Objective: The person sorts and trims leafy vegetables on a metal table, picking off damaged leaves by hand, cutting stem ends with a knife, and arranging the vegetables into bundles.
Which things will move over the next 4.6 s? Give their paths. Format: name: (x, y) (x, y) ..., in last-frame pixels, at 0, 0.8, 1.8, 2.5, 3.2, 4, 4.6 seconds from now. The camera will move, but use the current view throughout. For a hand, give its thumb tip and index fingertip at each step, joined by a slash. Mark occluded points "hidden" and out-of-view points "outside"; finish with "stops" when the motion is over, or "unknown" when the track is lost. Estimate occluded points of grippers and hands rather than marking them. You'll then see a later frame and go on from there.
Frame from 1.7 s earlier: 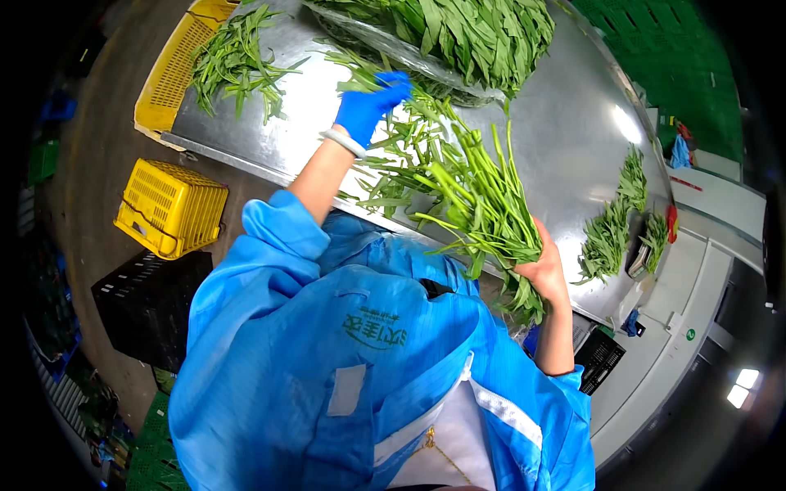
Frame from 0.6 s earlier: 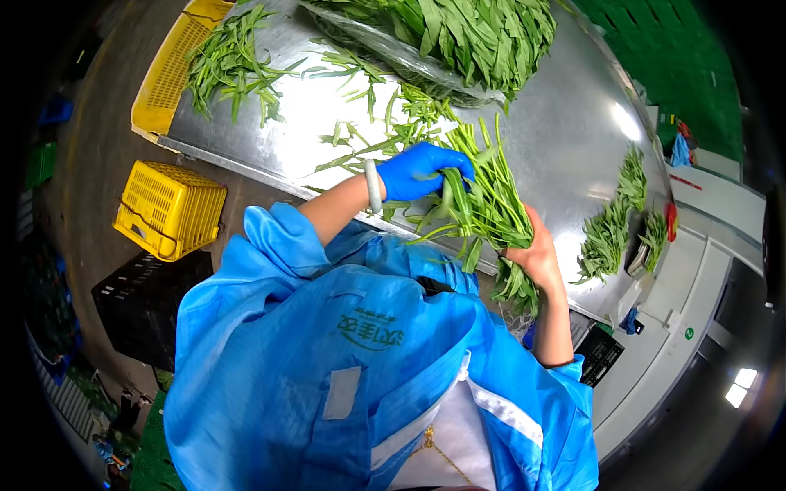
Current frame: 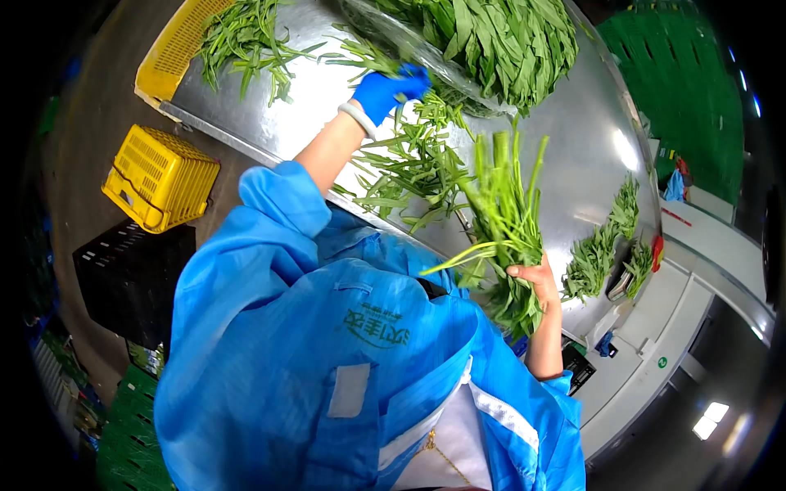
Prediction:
bunch of water spinach: (508, 233) (505, 233) (462, 213) (446, 168) (376, 195) (478, 154) (493, 206)
left hand: (420, 83)/(423, 77) (471, 182)/(470, 169) (401, 93)/(413, 90) (432, 148)/(451, 144) (398, 202)/(419, 188) (434, 188)/(444, 181) (490, 198)/(491, 199)
right hand: (509, 270)/(512, 233) (505, 277)/(504, 244) (473, 260)/(473, 228) (443, 221)/(470, 172) (459, 178)/(444, 154) (466, 263)/(462, 245) (504, 286)/(512, 263)

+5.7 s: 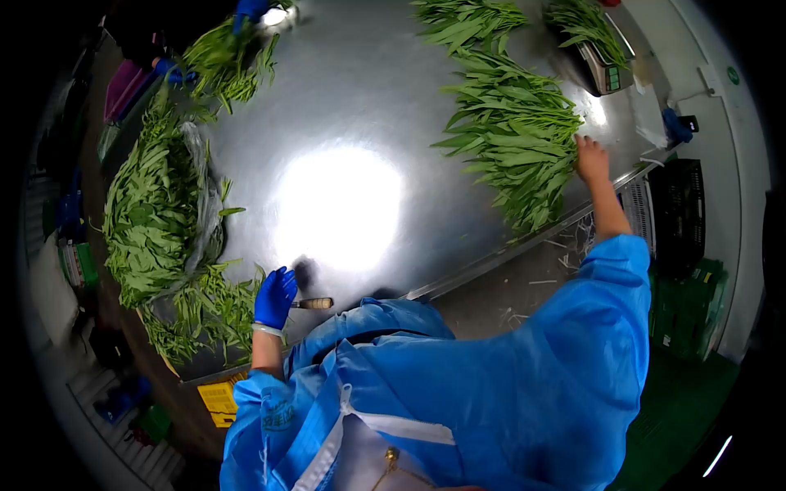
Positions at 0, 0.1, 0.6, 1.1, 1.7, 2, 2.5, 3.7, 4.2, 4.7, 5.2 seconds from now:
bunch of water spinach: hidden hidden hidden hidden hidden (115, 227) (117, 219) (62, 248) (165, 361) (190, 348) (159, 367)
loose leaf trimmings: (221, 313) (221, 313) (221, 304) (188, 323) (183, 330) stops
left hand: (269, 275)/(282, 268) (263, 278)/(271, 270) (233, 313)/(223, 306) (173, 332)/(176, 329) (187, 313)/(190, 307) (187, 308)/(190, 304) (182, 308)/(185, 306) (184, 308)/(186, 305) (145, 355)/(140, 323) (170, 351)/(164, 329) (157, 359)/(155, 345)
right hand: (584, 160)/(577, 136) (557, 169)/(551, 145) (356, 282)/(341, 274) (154, 298)/(140, 290) (109, 232)/(102, 210) stops

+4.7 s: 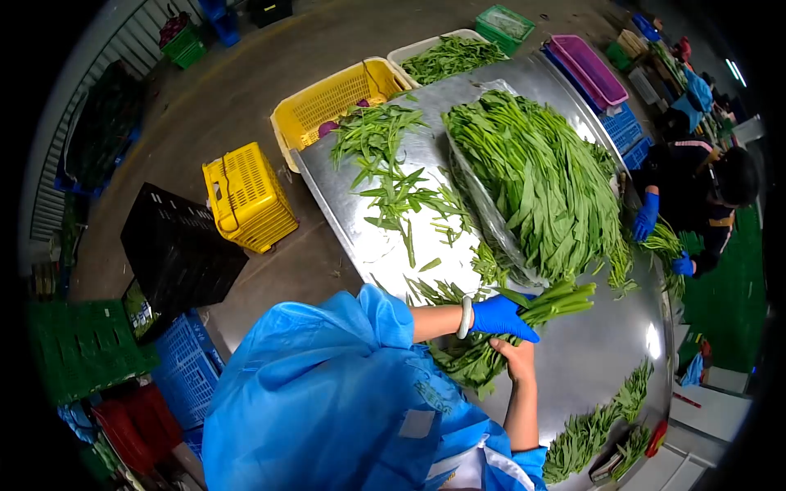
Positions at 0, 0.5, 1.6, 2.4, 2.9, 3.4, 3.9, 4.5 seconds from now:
bunch of water spinach: (510, 329) (469, 255) (488, 307) (497, 354) (489, 349) (513, 371) (500, 379) (500, 392)
left hand: (538, 332)/(546, 309) (495, 270)/(500, 256) (522, 280)/(519, 279) (520, 317)/(534, 311) (474, 282)/(474, 269) (484, 265)/(486, 256) (483, 281)/(496, 281) (495, 267)/(500, 270)
right hand: (490, 340)/(500, 322) (486, 377)/(503, 368) (476, 386)/(484, 379) (458, 408)/(474, 378) (492, 388)/(506, 372) (509, 417)/(525, 390) (491, 432)/(510, 401) (493, 440)/(511, 413)

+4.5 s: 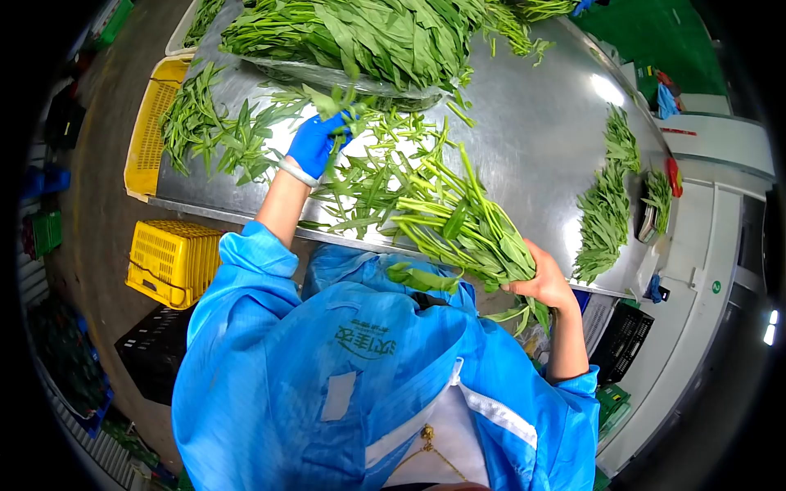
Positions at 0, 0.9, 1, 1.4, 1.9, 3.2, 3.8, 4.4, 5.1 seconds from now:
bunch of water spinach: (473, 231) (465, 229) (462, 224) (460, 215) (465, 214) (460, 230) (460, 212) (449, 219) (416, 184)
left hand: (355, 118)/(368, 115) (346, 121)/(348, 116) (366, 133)/(365, 128) (365, 125)/(366, 125) (344, 136)/(352, 130) (379, 175)/(389, 135) (368, 198)/(387, 185) (321, 112)/(320, 97) (351, 160)/(383, 142)
right hand: (507, 286)/(504, 245) (504, 274)/(500, 235) (501, 269)/(499, 231) (493, 266)/(493, 226) (497, 271)/(494, 225) (479, 281)/(478, 243) (465, 267)/(478, 222) (466, 276)/(475, 231) (434, 248)/(452, 203)

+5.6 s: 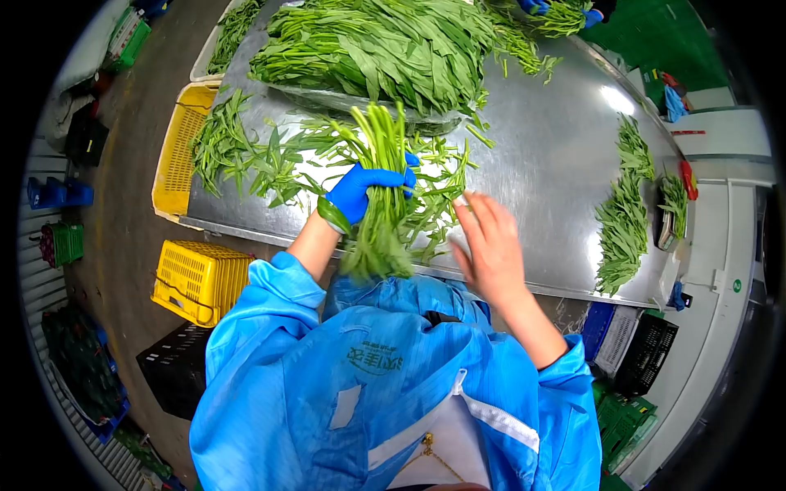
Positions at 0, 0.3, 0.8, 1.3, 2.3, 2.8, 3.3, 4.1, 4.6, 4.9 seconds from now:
bunch of water spinach: (381, 196) (391, 267) (525, 173) (503, 230) (623, 259) (613, 256) (616, 243) hidden hidden hidden
loose leaf trimmings: (280, 162) (280, 162) (280, 162) (280, 162) (280, 162) (280, 162) (280, 162) (337, 162) (295, 166) (221, 161)
left hand: (401, 180)/(414, 164) (426, 259)/(436, 247) (416, 210)/(430, 217) (497, 199)/(514, 194) (531, 191)/(534, 196) (515, 194)/(515, 196) (520, 189)/(512, 180) (396, 188)/(401, 162) (316, 180)/(315, 161) (225, 148)/(222, 135)
right hand: (452, 247)/(448, 205) (452, 241)/(444, 233) (529, 230)/(533, 221) (560, 272)/(567, 252) (648, 279)/(650, 266) (631, 272)/(627, 284) (642, 255)/(650, 266) (511, 234)/(510, 225) (403, 172)/(396, 162) (338, 57)/(333, 42)

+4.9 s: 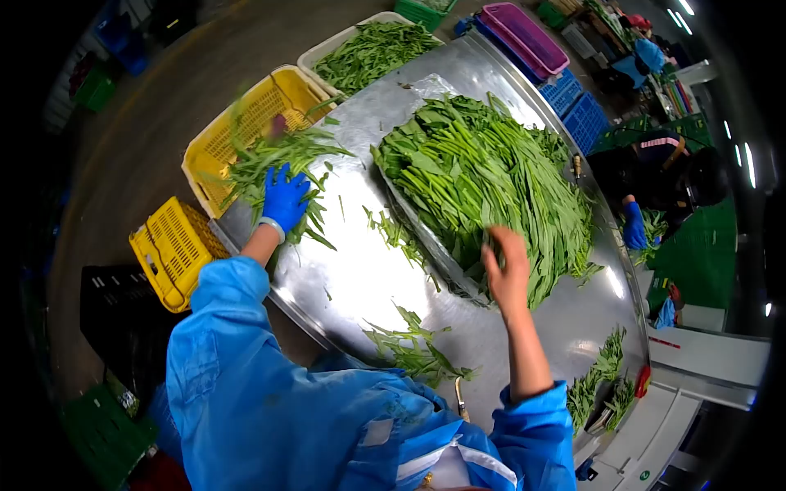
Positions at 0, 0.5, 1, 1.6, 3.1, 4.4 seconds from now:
bunch of water spinach: hidden (484, 195) (500, 173) (488, 196) (594, 381) (446, 382)
left hand: (303, 199)/(308, 183) (368, 216)/(370, 207) (394, 160)/(402, 150) (420, 150)/(428, 146) (562, 357)/(579, 314) (462, 389)/(466, 367)
right hand: (486, 249)/(492, 231) (461, 179)/(484, 151) (501, 168)/(513, 148) (474, 186)/(487, 156) (604, 375)/(628, 354) (464, 414)/(473, 404)

